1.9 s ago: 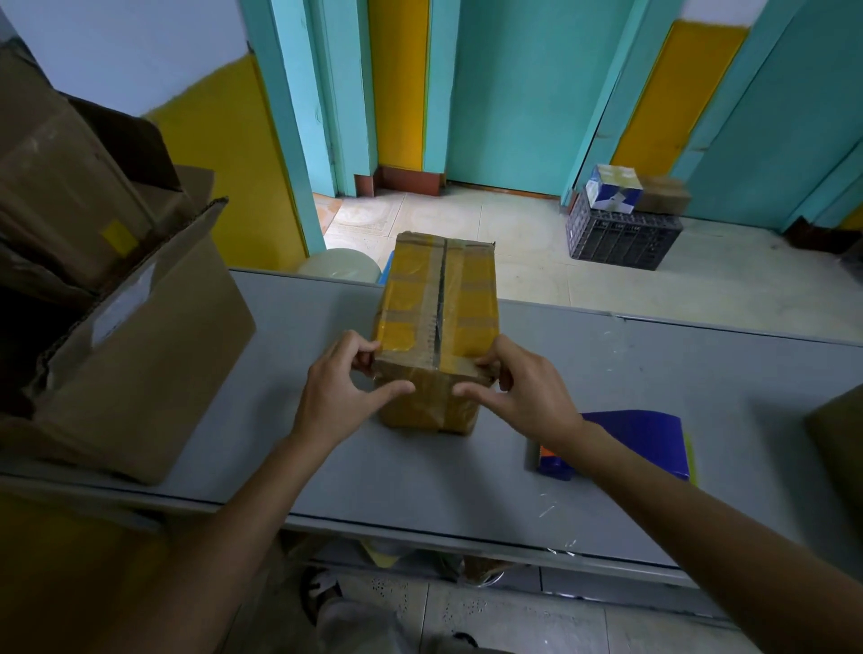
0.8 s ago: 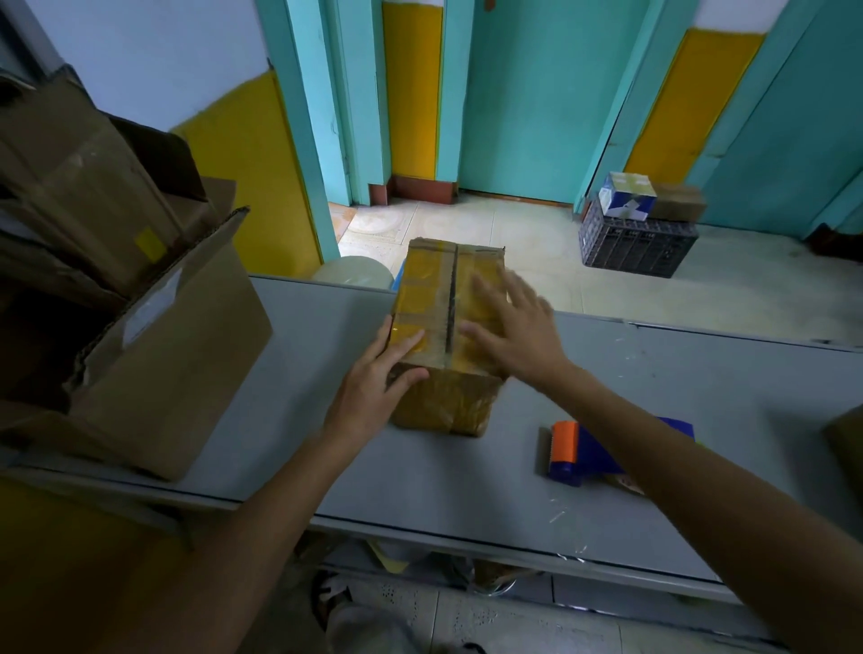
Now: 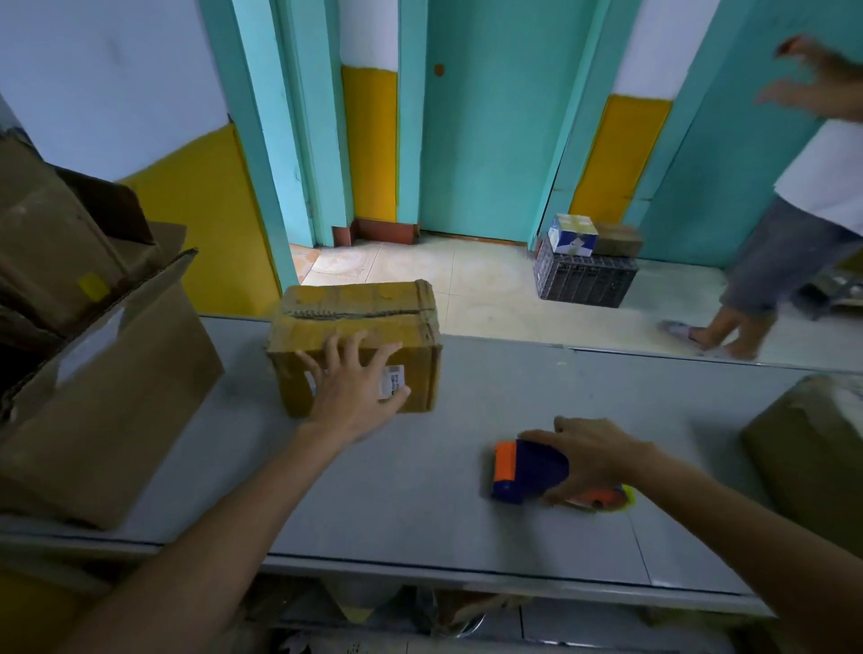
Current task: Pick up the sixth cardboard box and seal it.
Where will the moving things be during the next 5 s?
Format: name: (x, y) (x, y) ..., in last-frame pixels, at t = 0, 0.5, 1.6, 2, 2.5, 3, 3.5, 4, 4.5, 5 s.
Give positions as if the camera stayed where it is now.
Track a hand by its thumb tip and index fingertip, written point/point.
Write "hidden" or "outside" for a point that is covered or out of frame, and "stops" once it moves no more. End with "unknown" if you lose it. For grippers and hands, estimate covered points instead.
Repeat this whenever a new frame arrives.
yellow-taped cardboard box: (356, 345) (354, 345) (464, 415) (421, 393) (410, 438) stops
blue and orange tape dispenser: (556, 473) (545, 422) (486, 354) (459, 340) (473, 389) (435, 408) (415, 426) (542, 408) (590, 405) (572, 408)
left hand: (411, 385)/(397, 340) (445, 370)/(402, 332) (415, 331)/(412, 305) (436, 399)/(393, 377) (404, 342)/(424, 357) (379, 344)/(387, 365) (371, 353)/(381, 359) (302, 374)/(305, 387) (339, 386)/(339, 401) (368, 398)/(371, 417)
right hand: (539, 495)/(518, 425) (524, 420)/(488, 389) (511, 381)/(479, 296) (496, 382)/(463, 296) (496, 386)/(455, 295) (474, 394)/(435, 301) (469, 409)/(427, 318) (546, 433)/(513, 343) (601, 433)/(564, 358) (578, 448)/(546, 373)

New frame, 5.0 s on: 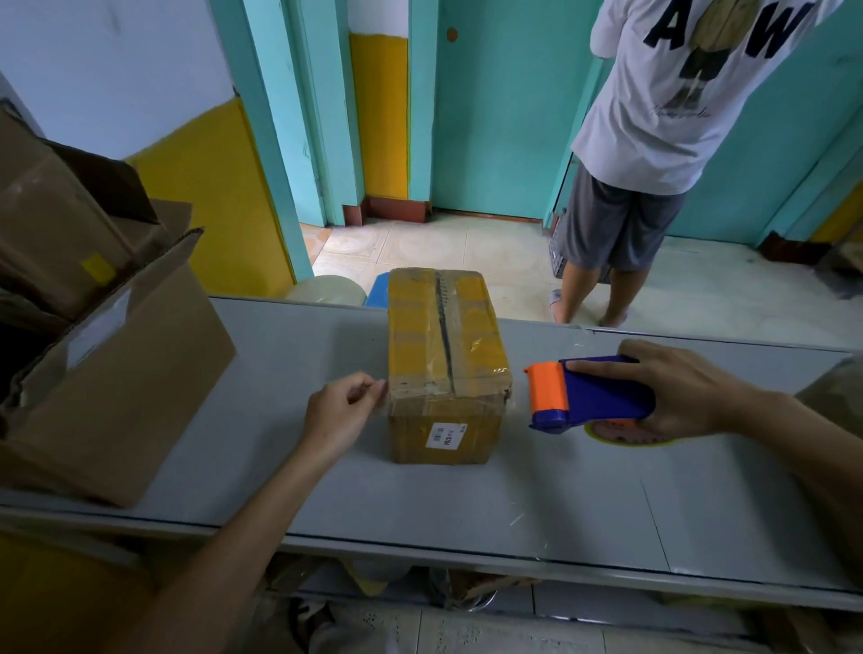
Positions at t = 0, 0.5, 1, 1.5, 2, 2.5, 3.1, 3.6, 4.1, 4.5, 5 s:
blue and orange tape dispenser: (599, 396) (567, 416) (627, 451) (656, 468) stops
left hand: (380, 381)/(383, 401) (459, 366)/(465, 330) (446, 338)/(444, 304) (356, 367)/(363, 352) (362, 377)/(378, 385) (394, 379)/(400, 357) (390, 415)/(397, 378) (422, 399)/(390, 386) (406, 365)/(390, 321) (419, 373)/(409, 347) (436, 409)/(405, 345)
right hand: (599, 435)/(565, 357) (577, 443)/(535, 386) (613, 459)/(579, 410) (610, 437)/(594, 391) (510, 373)/(499, 382) (495, 370)/(491, 358) (486, 401)/(490, 377) (461, 397)/(493, 376) (478, 334)/(459, 328) (453, 332)/(453, 330) (495, 315)/(499, 293)

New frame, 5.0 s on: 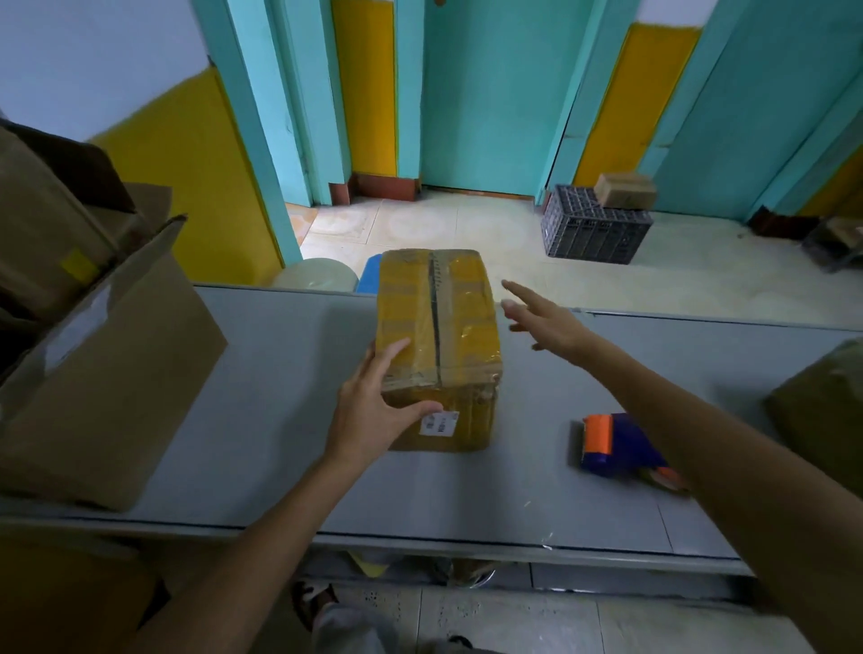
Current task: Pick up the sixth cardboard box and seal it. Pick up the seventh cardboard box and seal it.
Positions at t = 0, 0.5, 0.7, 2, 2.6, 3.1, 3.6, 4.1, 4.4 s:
yellow-taped cardboard box: (437, 348) (478, 367) (480, 373) (486, 307) outside outside (613, 482) stops
blue and orange tape dispenser: (631, 449) (716, 476) (740, 441) (487, 388) stops
left hand: (441, 401)/(407, 336) (471, 399)/(439, 333) (470, 400)/(438, 332) (476, 356)/(424, 255) (728, 457)/(705, 332) (838, 538)/(749, 410) (750, 443)/(658, 371) outside outside
right hand: (499, 302)/(502, 278) (686, 468)/(639, 405) (708, 431)/(658, 374) (512, 212)/(522, 172) (802, 349)/(817, 310) (847, 412)/(831, 378) (782, 347)/(775, 283) (173, 215)/(149, 101) outside

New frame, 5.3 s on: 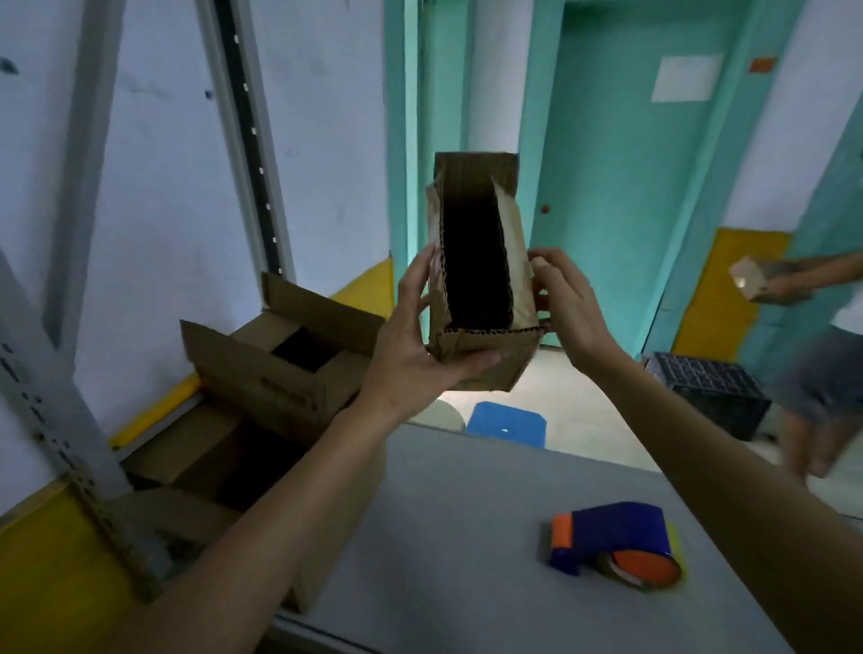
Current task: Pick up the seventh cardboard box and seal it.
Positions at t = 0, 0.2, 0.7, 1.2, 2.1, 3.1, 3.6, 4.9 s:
blue and orange tape dispenser: (616, 542) (616, 542) (616, 542) (616, 542) (616, 542) (710, 502) (699, 388) (562, 366)
small narrow brown cardboard box: (479, 290) (521, 381) (515, 540) (515, 542) (514, 538) (511, 509) (586, 524) (589, 529)
left hand: (507, 352)/(440, 239) (544, 438)/(503, 336) (526, 542)/(496, 491) (496, 599)/(482, 534) (544, 591)/(497, 515) (491, 511)/(473, 484) (559, 512)/(531, 456) (498, 493)/(512, 492)
right hand: (534, 265)/(519, 265) (557, 346)/(550, 354) (520, 498)/(534, 521) (554, 519)/(558, 430) (535, 516)/(535, 470) (605, 527)/(578, 505) (609, 447)/(564, 407) (573, 469)/(535, 428)

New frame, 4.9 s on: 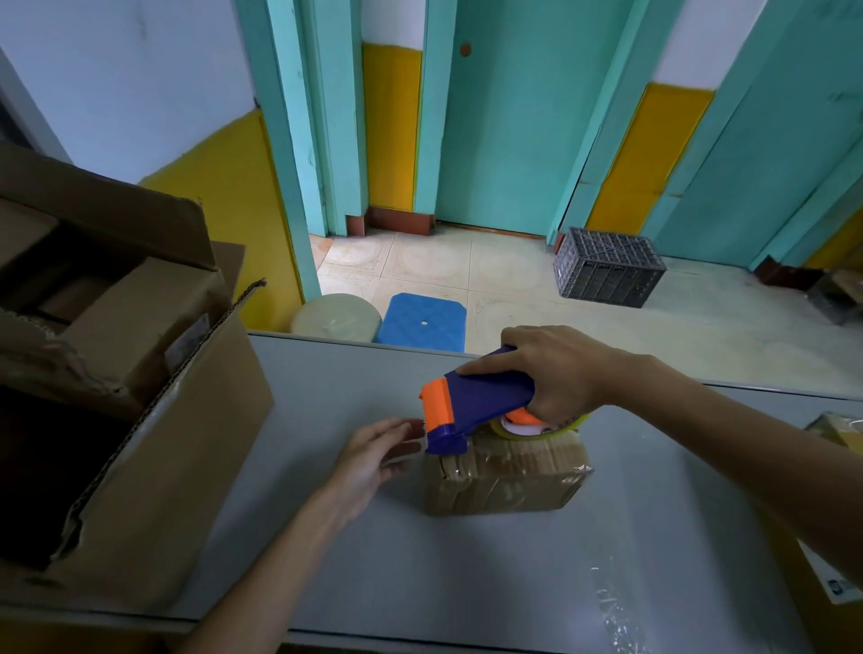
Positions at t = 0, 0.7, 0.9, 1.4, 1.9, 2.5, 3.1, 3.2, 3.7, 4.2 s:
blue and orange tape dispenser: (494, 401) (500, 395) (502, 387) (515, 380) (524, 409) (533, 422) (534, 422) (535, 424) (551, 435) (557, 431)
small narrow brown cardboard box: (507, 471) (507, 471) (507, 471) (507, 471) (509, 476) (516, 485) stops
left hand: (405, 428)/(422, 424) (423, 411)/(433, 403) (424, 405)/(430, 401) (435, 395)/(440, 404) (468, 443)/(465, 412) (453, 427)/(470, 433) (448, 432)/(462, 443) (454, 430)/(466, 445) (451, 427)/(456, 439) (436, 419)/(443, 438)
right hand: (494, 399)/(447, 352) (511, 420)/(470, 350) (513, 413)/(472, 335) (529, 394)/(481, 324) (535, 429)/(491, 360) (545, 450)/(506, 370) (554, 450)/(510, 371) (555, 452)/(510, 373) (562, 458)/(516, 373) (562, 453)/(520, 366)

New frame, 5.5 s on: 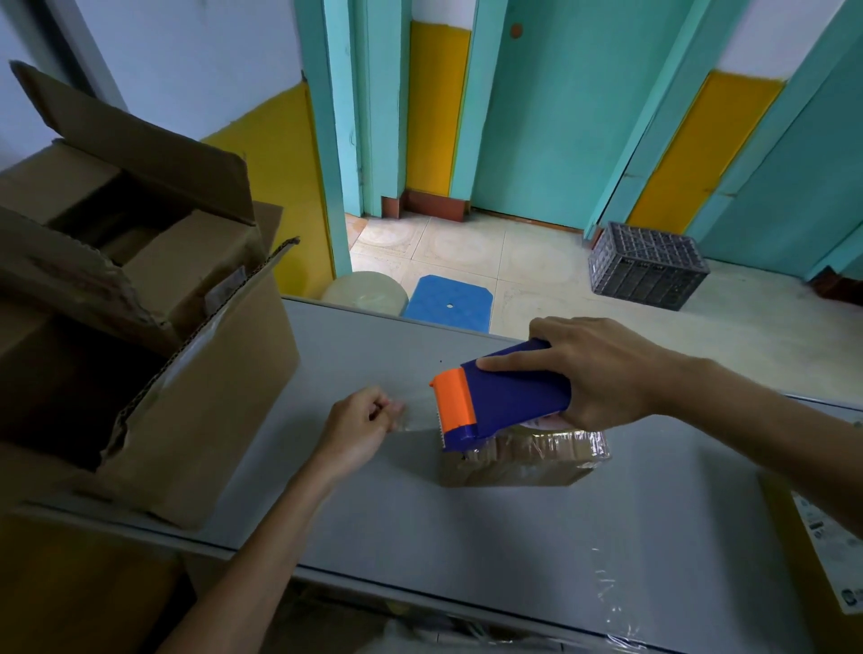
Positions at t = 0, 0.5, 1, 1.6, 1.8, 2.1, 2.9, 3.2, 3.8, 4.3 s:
blue and orange tape dispenser: (504, 395) (547, 396) (528, 400) (541, 396) (551, 387) (559, 387) (524, 389) (523, 391) (514, 387) (521, 387)
small narrow brown cardboard box: (523, 456) (523, 456) (523, 456) (525, 459) (525, 448) (522, 445) (508, 440) (508, 440) (508, 440) (524, 442)
left hand: (398, 404)/(393, 422) (440, 399)/(436, 416) (444, 422)/(423, 451) (489, 462)/(475, 351) (486, 455)/(484, 357) (477, 456)/(480, 370) (430, 396)/(434, 407) (419, 383)/(414, 398) (416, 416)/(405, 405) (507, 463)/(461, 347)
right hand: (526, 423)/(476, 356) (566, 425)/(520, 357) (539, 410)/(492, 358) (551, 403)/(501, 349) (565, 407)/(517, 341) (577, 414)/(527, 342) (534, 399)/(483, 345) stops

